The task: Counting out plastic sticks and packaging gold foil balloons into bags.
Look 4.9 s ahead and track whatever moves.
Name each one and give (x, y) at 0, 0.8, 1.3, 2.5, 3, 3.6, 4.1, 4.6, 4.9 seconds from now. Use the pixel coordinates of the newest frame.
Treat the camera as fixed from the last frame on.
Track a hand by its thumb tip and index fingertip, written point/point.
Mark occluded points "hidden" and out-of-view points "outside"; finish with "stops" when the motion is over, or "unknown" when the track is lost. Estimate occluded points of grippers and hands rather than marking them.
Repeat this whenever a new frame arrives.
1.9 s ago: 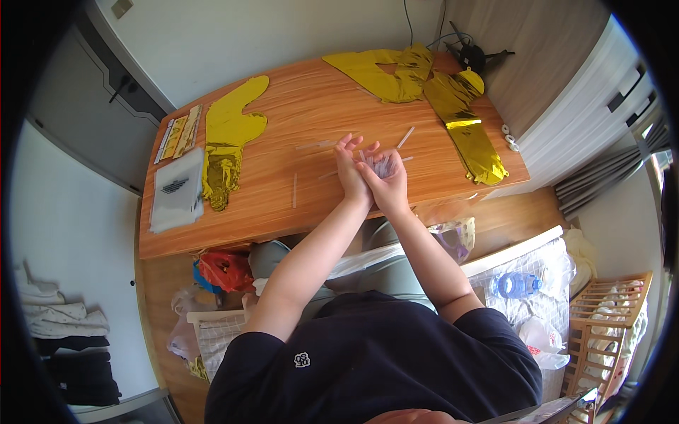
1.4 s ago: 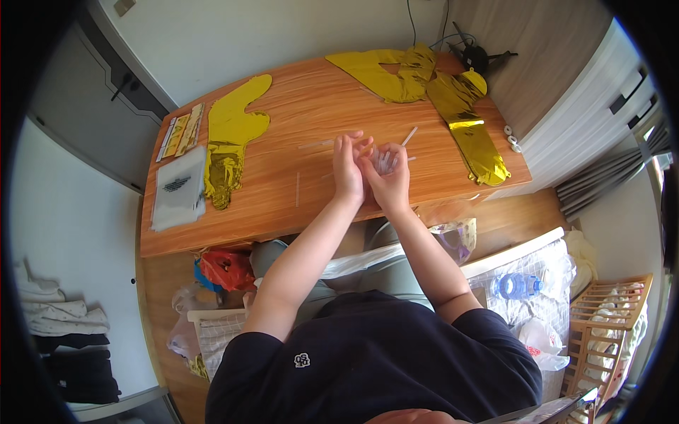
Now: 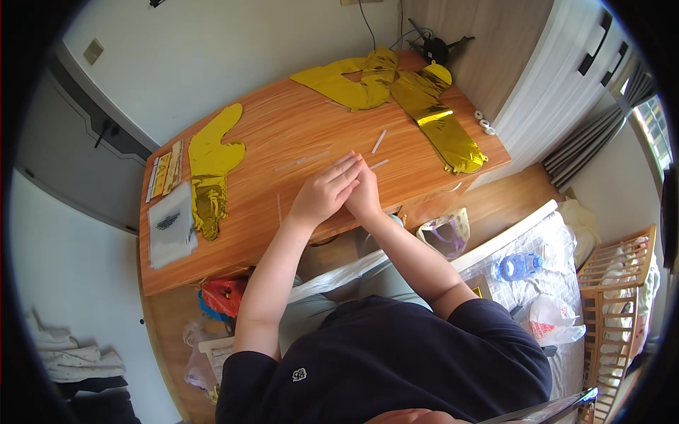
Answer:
bundle of clear plastic sticks: hidden (349, 181) (353, 186) (359, 180) (364, 180) (358, 182) stops
left hand: (354, 180)/(363, 162) (362, 218)/(355, 172) (354, 206)/(357, 194) (363, 194)/(356, 161) (363, 195)/(365, 166) (363, 202)/(369, 174) (356, 195)/(349, 163) (351, 194)/(353, 172) (362, 200)/(365, 169)
right hand: (339, 172)/(342, 165) (327, 189)/(334, 161) (326, 192)/(335, 176) (344, 179)/(351, 176) (344, 182)/(349, 175) (345, 178)/(351, 173) (341, 186)/(344, 175) stops

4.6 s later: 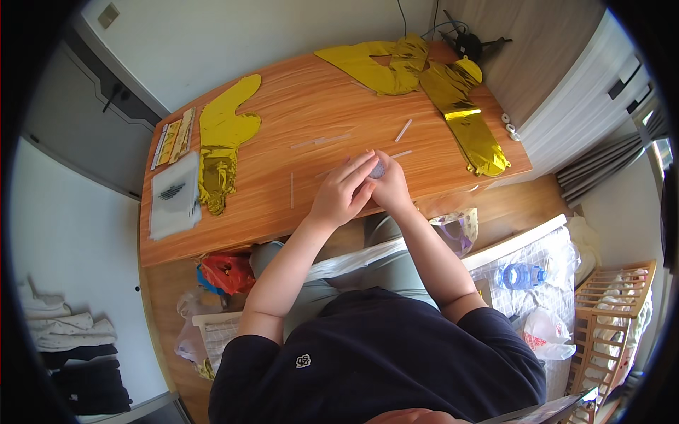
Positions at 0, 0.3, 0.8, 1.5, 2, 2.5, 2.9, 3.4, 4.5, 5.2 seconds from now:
bundle of clear plastic sticks: (377, 170) (375, 173) (373, 179) (370, 187) (374, 210) (376, 170) hidden hidden (375, 172) (489, 99)
left hand: (371, 182)/(375, 160) (381, 190)/(389, 158) (382, 204)/(386, 168) (383, 200)/(382, 177) (378, 224)/(380, 202) (364, 197)/(347, 152) (379, 207)/(385, 176) (378, 201)/(386, 175) (375, 192)/(378, 160) (336, 195)/(358, 189)
right hand: (358, 171)/(363, 163) (359, 170)/(361, 160) (357, 172)/(357, 165) (341, 188)/(355, 183) (341, 217)/(355, 213) (355, 175)/(364, 173) (353, 180)/(356, 173) (355, 184)/(358, 176) (357, 172)/(367, 169) (495, 101)/(499, 98)

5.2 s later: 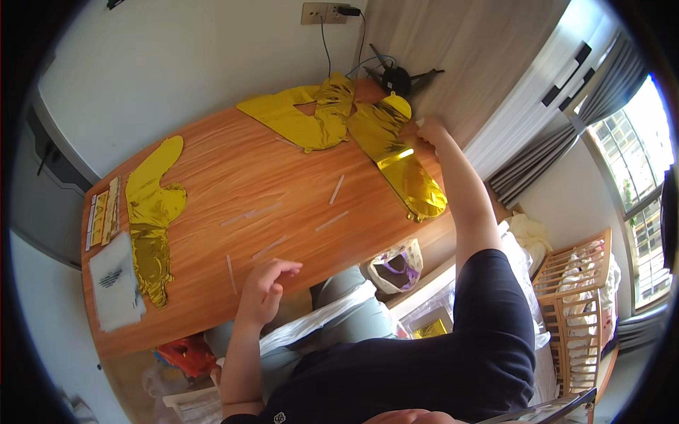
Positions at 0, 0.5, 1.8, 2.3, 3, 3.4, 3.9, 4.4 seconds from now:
left hand: (278, 286)/(296, 266) (288, 302)/(301, 279) (294, 300)/(299, 278) (292, 300)/(299, 279) (289, 295)/(297, 279) stops
right hand: (418, 133)/(421, 129) (410, 135)/(412, 126) (409, 136)/(414, 132) (399, 135)/(409, 127) (398, 130)/(404, 123) (396, 131)/(395, 128) (417, 141)/(406, 132) (420, 153)/(415, 147)

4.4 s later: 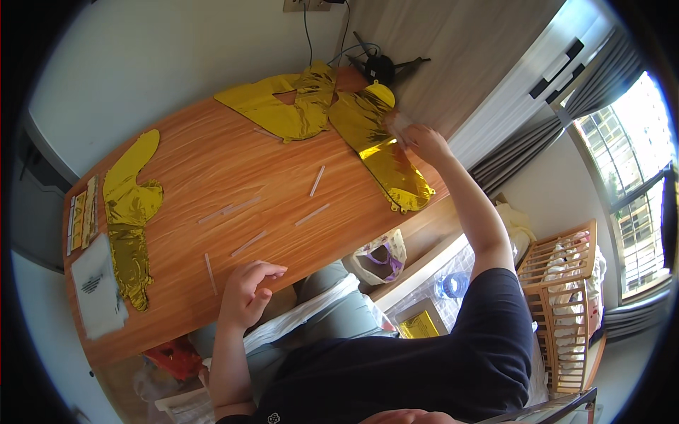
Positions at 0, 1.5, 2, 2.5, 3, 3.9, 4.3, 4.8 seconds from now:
gold foil number 1 balloon: (379, 148) (379, 148) (379, 148) (378, 148) (372, 147) (362, 151) (363, 153) (370, 143)
right hand: (412, 144)/(406, 138) (422, 142)/(415, 140) (420, 142)/(413, 141) (375, 183)/(389, 153) (368, 143)/(383, 128) (341, 121)/(355, 111) (338, 129)/(348, 115) (303, 143)/(302, 130)

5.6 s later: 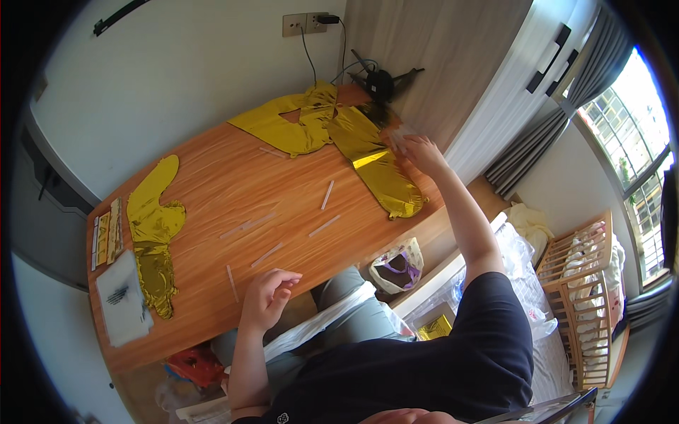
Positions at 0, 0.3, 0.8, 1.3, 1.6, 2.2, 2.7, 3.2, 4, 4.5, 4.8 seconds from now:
clear plastic stick: (327, 195) (327, 195) (327, 195) (327, 195) (327, 195) (321, 225) (276, 245) hidden hidden hidden hidden
clear plastic stick: (236, 229) (236, 229) (236, 229) (236, 229) (236, 229) (253, 227) hidden hidden hidden hidden hidden
clear plastic stick: (259, 222) (259, 222) (259, 222) (259, 222) (259, 222) (259, 222) (259, 222) (253, 209) hidden hidden hidden
clear plastic stick: (272, 152) (272, 152) (272, 152) (272, 152) (272, 152) (272, 152) (272, 152) (272, 152) (261, 151) (245, 172) hidden
left hand: (292, 290)/(296, 278) (290, 290)/(296, 279) (292, 287)/(298, 278) (289, 287)/(294, 279) (292, 281)/(290, 270) (254, 229)/(246, 224) (255, 225)/(252, 221) (250, 208)/(247, 206) (245, 222)/(245, 218) (229, 252)/(221, 259) (238, 256)/(229, 262)
right hand: (406, 152)/(401, 142) (400, 149)/(396, 139) (413, 137)/(409, 131) (396, 146)/(388, 137) (377, 151)/(370, 142) (332, 216)/(329, 213) (298, 241)/(289, 238) (274, 255)/(267, 253) (268, 152)/(274, 149) (261, 175)/(265, 177) (267, 228)/(269, 236)

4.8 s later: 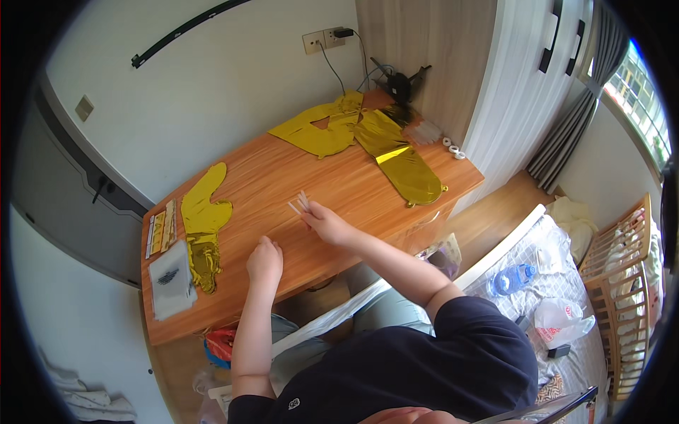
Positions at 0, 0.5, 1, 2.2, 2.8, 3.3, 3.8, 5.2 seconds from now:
left hand: (277, 241)/(269, 247) (286, 234)/(281, 235) (286, 236)/(297, 238) (334, 158)/(322, 153) (330, 157)/(322, 158) (329, 158)/(321, 155) (329, 158)/(322, 152) (335, 156)/(327, 152)
right hand: (300, 215)/(302, 223) (312, 230)/(313, 232) (293, 255)/(301, 221) (366, 106)/(376, 105) (362, 109)/(370, 112) (361, 102)/(367, 104) (363, 88)/(367, 93) (361, 108)/(368, 106)

